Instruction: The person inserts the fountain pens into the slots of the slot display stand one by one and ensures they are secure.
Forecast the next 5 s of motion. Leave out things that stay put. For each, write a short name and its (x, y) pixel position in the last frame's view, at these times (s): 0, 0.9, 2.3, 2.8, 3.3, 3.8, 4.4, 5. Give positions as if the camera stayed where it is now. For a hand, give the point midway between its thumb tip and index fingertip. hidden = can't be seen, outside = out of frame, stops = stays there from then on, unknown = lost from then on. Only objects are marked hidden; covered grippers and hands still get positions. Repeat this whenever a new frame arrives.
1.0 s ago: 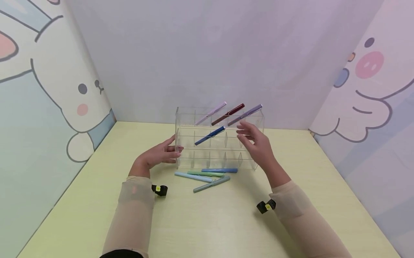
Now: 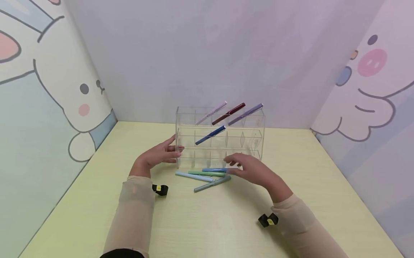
gray-green fountain pen: (212, 184) (212, 182) (234, 168) (234, 168) (235, 161) (239, 133) (246, 123) (242, 126)
right hand: (226, 168) (227, 187) (234, 162) (234, 162) (236, 150) (247, 120) (261, 112) (253, 116)

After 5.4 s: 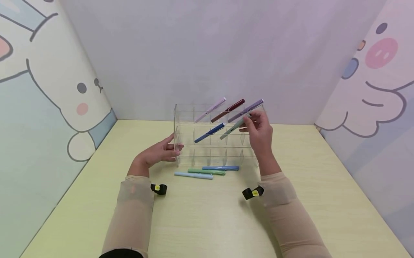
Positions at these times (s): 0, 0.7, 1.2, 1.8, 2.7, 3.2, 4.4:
gray-green fountain pen: (235, 127) (226, 132) stops
right hand: (247, 115) (239, 121) (241, 123) (243, 122) (241, 136) (231, 173) (240, 175)

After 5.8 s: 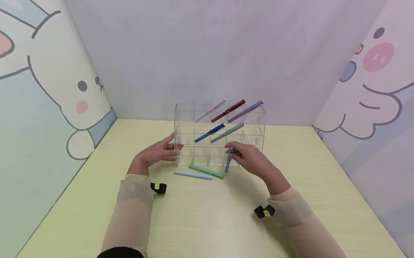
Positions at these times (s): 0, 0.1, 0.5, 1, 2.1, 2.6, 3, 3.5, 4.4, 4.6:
medium blue fountain pen: (228, 161) (228, 161) (241, 144) (266, 125) (264, 126) (260, 127) (252, 130) (248, 132) (244, 133) (244, 133)
right hand: (227, 154) (228, 153) (247, 133) (282, 116) (279, 118) (274, 118) (266, 121) (263, 125) (260, 128) (260, 128)

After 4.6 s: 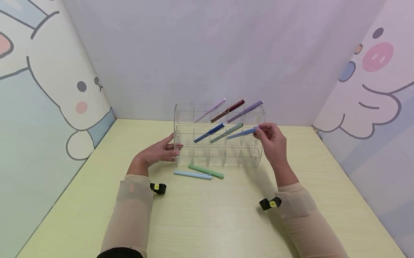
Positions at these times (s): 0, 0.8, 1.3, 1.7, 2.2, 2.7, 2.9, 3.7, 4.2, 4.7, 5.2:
light green fountain pen: (206, 171) (206, 171) (206, 171) (206, 171) (206, 170) (207, 172) (208, 172) (223, 164) (223, 165) (222, 163) (223, 147)
right hand: (259, 128) (273, 119) (232, 144) (219, 162) (217, 176) (221, 181) (223, 178) (228, 163) (220, 160) (219, 156) (228, 139)

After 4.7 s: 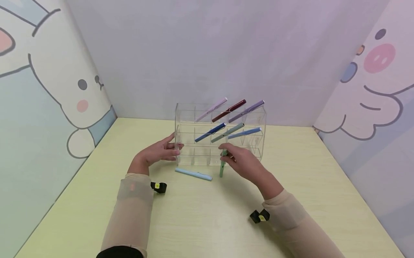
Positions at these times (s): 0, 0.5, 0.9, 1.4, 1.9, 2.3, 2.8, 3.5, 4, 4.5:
light green fountain pen: (223, 163) (224, 147) (223, 143) (217, 149) (212, 153) (210, 153) stops
right hand: (220, 156) (229, 139) (228, 137) (223, 143) (218, 151) (216, 153) (216, 151) (208, 179) (205, 181) (215, 178)

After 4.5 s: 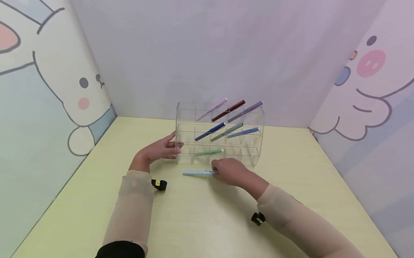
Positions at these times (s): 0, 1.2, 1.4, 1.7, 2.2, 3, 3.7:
pale blue fountain pen: (201, 173) (229, 164) (230, 164) (228, 162) (230, 160) (238, 144) (229, 152)
right hand: (215, 176) (226, 157) (226, 155) (227, 155) (231, 153) (244, 140) (235, 151)

